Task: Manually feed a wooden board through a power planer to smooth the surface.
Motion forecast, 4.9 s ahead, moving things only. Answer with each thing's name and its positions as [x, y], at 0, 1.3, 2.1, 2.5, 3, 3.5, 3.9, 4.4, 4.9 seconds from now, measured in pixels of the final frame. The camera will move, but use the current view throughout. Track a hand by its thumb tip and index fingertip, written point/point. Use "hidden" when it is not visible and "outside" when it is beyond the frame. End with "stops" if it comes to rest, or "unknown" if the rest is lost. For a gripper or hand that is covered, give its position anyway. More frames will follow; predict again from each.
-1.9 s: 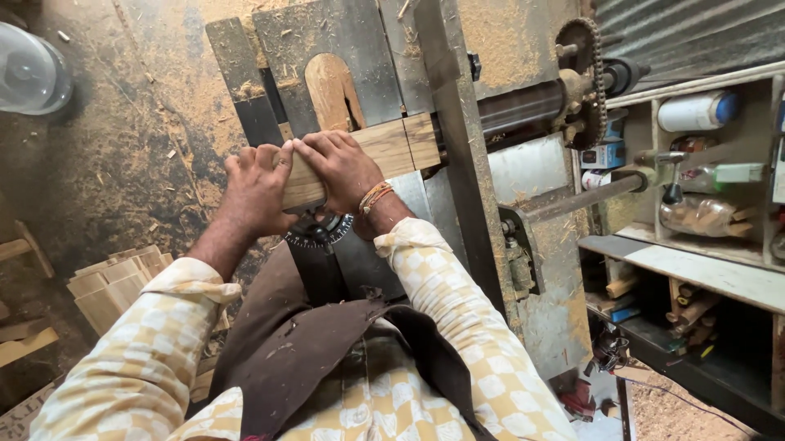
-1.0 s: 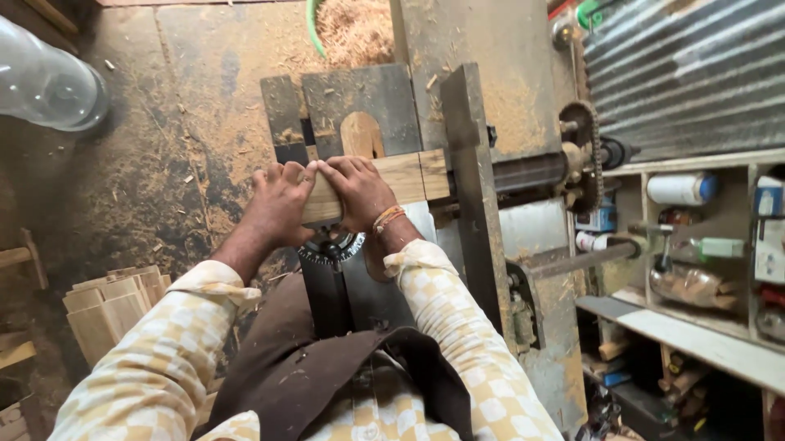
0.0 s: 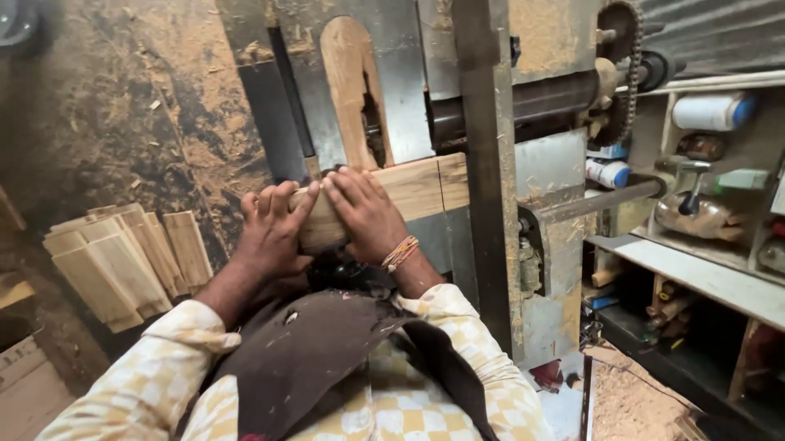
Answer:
light wooden board with notched ends: [374, 197] [383, 169] [381, 145] [368, 149] [363, 265] [322, 313] [348, 301] [352, 271] [359, 224]
black miter gauge with dial: [341, 263] [321, 290] [313, 235] [315, 197] [338, 256] [338, 256] [338, 256] [331, 276] [323, 244]
left hand: [309, 258]/[314, 184] [308, 226]/[317, 161] [299, 211]/[311, 131] [300, 213]/[300, 128] [283, 273]/[281, 262] [252, 329]/[249, 313] [298, 326]/[284, 268] [307, 322]/[305, 251] [297, 269]/[309, 212]
right hand: [347, 232]/[325, 178] [351, 186]/[331, 134] [336, 182]/[325, 112] [328, 211]/[310, 129] [334, 289]/[323, 272] [316, 323]/[311, 309] [335, 314]/[328, 307] [324, 331]/[328, 270] [335, 264]/[325, 199]

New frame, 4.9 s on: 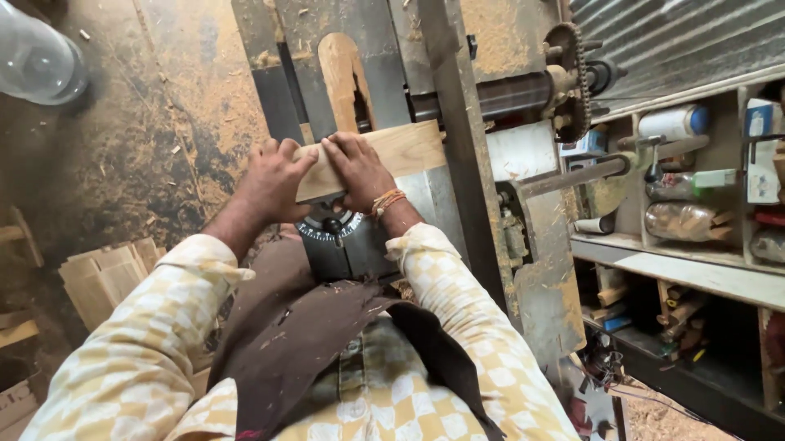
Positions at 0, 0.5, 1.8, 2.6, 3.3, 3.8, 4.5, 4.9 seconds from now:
light wooden board with notched ends: [358, 160] [360, 145] [367, 161] [365, 134] [359, 120] [358, 118] [369, 181] [376, 174]
black miter gauge with dial: [328, 220] [327, 212] [329, 237] [326, 210] [324, 199] [323, 196] [339, 258] [342, 283]
left hand: [303, 205]/[313, 149] [303, 194]/[312, 138] [318, 213]/[316, 155] [313, 188]/[317, 131] [310, 174]/[311, 118] [309, 173]/[309, 116] [320, 238]/[326, 180] [320, 235]/[330, 179]
right hand: [339, 206]/[326, 135] [338, 197]/[323, 122] [347, 197]/[330, 140] [343, 174]/[323, 113] [337, 163]/[319, 102] [338, 160]/[317, 98] [353, 219]/[333, 164] [350, 208]/[336, 148]

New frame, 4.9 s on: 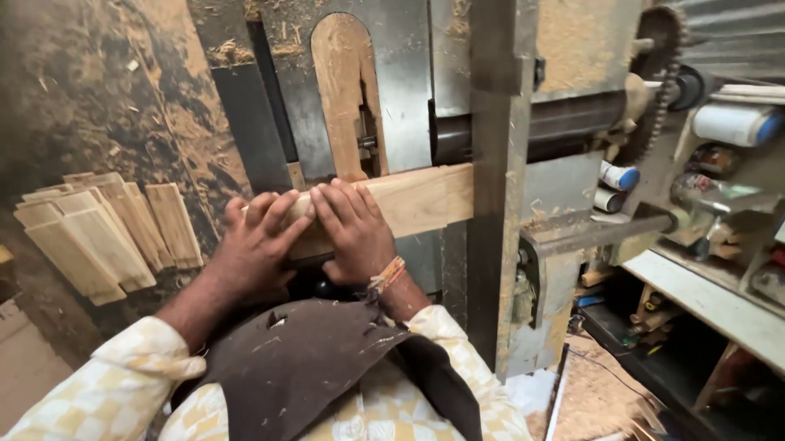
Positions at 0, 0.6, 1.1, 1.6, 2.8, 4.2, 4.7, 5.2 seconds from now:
light wooden board with notched ends: [365, 211] [360, 220] [357, 210] [351, 187] [359, 179] [149, 314] outside [15, 261]
black miter gauge with dial: [321, 284] [311, 267] [311, 265] [315, 258] [300, 317] hidden hidden hidden
left hand: [293, 274]/[308, 211] [289, 258]/[305, 206] [286, 254]/[298, 198] [282, 238]/[297, 180] [272, 283]/[260, 222] outside outside [64, 401]/outside
right hand: [330, 256]/[315, 190] [330, 238]/[313, 171] [326, 228]/[310, 158] [324, 220]/[305, 148] [286, 286]/[274, 235] [108, 358]/[133, 345] [104, 324]/[111, 314] [150, 407]/[137, 399]

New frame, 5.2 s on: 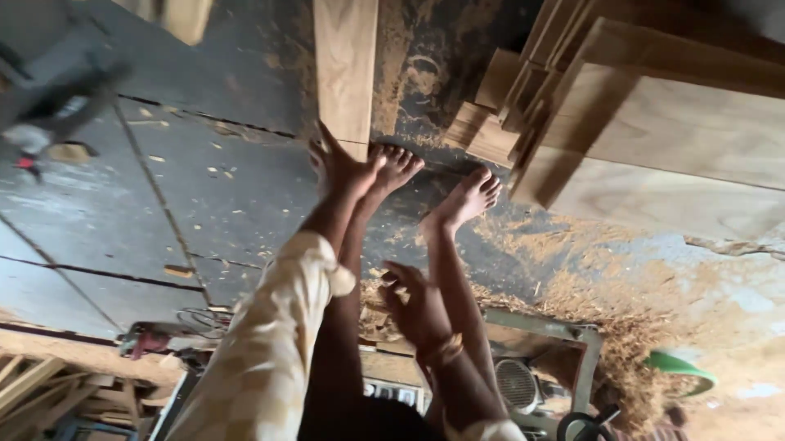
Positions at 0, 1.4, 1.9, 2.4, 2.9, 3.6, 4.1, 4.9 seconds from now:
wooden board with saw-cut lines: [345, 55] [429, 265] [510, 283] [548, 399] outside outside outside outside
black miter gauge with dial: hidden hidden outside outside outside [544, 408] [549, 403] [498, 408]
left hand: [376, 154]/[311, 121] [340, 278]/[366, 217] [426, 288]/[497, 241] [516, 385]/[590, 387] [512, 426]/[583, 440] [572, 411]/[630, 437] [580, 413]/[638, 439] outside
right hand: [385, 283]/[385, 259] [428, 263]/[426, 244] [500, 383]/[521, 390] outside outside [567, 430]/outside [565, 428]/outside outside

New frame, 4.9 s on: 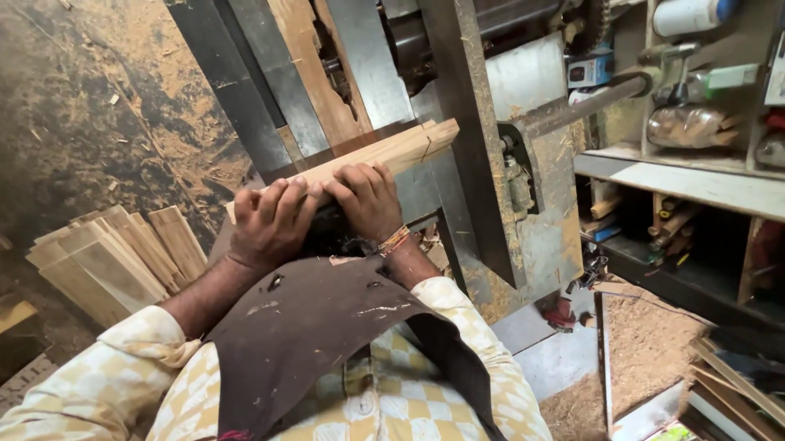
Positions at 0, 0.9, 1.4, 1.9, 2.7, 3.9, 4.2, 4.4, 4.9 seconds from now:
wooden board with saw-cut lines: [350, 168] [338, 164] [321, 94] [313, 61] [317, 42] [347, 96] [346, 85] [342, 81] [346, 70]
black miter gauge with dial: [329, 230] [329, 230] [307, 171] [296, 146] [294, 131] [321, 180] [318, 173] [313, 166] [312, 153]
left hand: [311, 207]/[313, 183] [278, 215]/[267, 157] [278, 170]/[243, 79] [262, 141]/[231, 45] [261, 123]/[225, 27] [294, 173]/[275, 84] [293, 164]/[278, 82] [291, 156]/[276, 78] [285, 147]/[273, 64]
right hand: [335, 195]/[328, 179] [339, 189]/[315, 156] [313, 152]/[280, 68] [302, 123]/[267, 30] [302, 109]/[263, 9] [331, 136]/[294, 66] [333, 127]/[294, 58] [329, 117]/[291, 52] [324, 102]/[285, 33]

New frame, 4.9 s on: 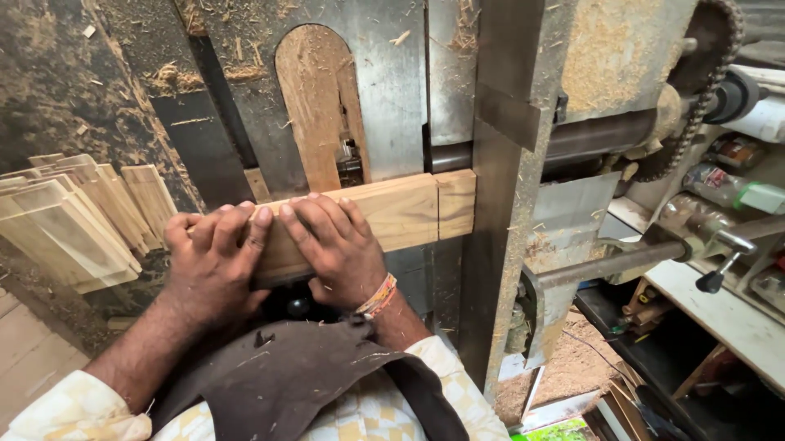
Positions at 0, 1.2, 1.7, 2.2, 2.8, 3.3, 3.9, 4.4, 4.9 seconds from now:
wooden board with saw-cut lines: [348, 225] [352, 249] [356, 338] [335, 335] [343, 280] [343, 256] [345, 297] [350, 328] [355, 271]
black miter gauge with dial: [294, 303] [295, 337] [317, 397] [313, 399] [306, 346] [301, 321] [308, 356] [314, 385] [310, 330]
left hand: [266, 288]/[266, 211] [266, 291]/[249, 223] [292, 353]/[288, 315] [283, 371]/[281, 331] [272, 327]/[289, 278] [268, 307]/[287, 252] [274, 326]/[290, 295] [299, 356]/[302, 345] [291, 318]/[298, 268]
right hand: [316, 264]/[283, 205] [288, 298]/[276, 254] [334, 360]/[312, 356] [332, 363]/[318, 360] [325, 308]/[302, 279] [314, 289]/[295, 249] [314, 332]/[303, 317] [327, 346]/[312, 343] [325, 301]/[299, 270]

